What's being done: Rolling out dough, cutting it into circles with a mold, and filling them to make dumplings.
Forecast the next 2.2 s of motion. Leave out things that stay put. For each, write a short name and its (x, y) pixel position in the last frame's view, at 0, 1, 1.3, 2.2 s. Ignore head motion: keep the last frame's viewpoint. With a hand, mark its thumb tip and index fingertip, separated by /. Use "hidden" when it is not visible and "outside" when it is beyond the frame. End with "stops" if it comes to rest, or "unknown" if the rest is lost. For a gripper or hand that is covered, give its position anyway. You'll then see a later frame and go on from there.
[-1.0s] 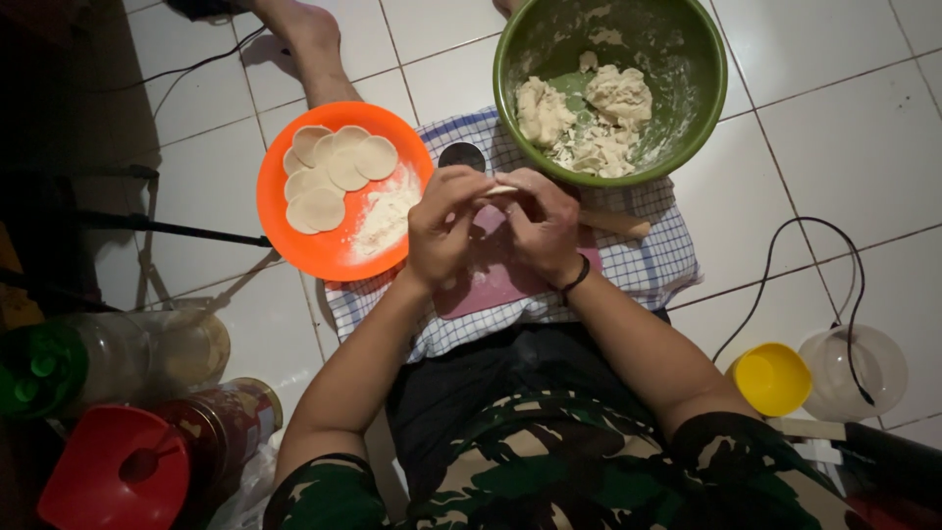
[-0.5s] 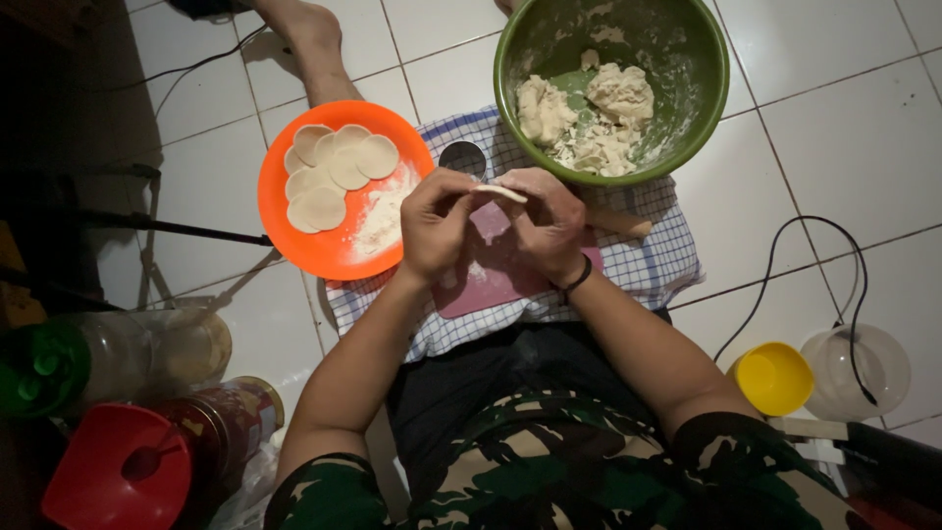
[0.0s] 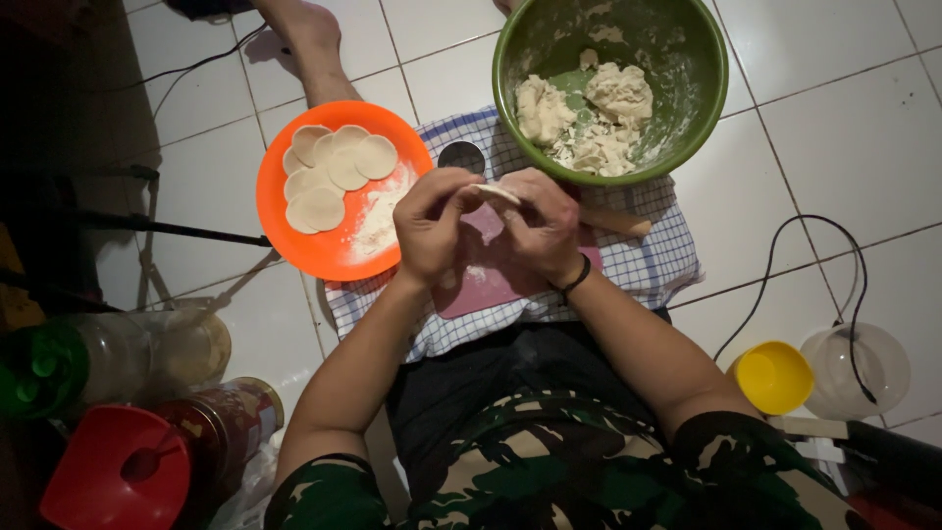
left hand: (476, 185)/(480, 179) (493, 204)/(484, 180) (491, 202)/(479, 170) (474, 188)/(464, 164)

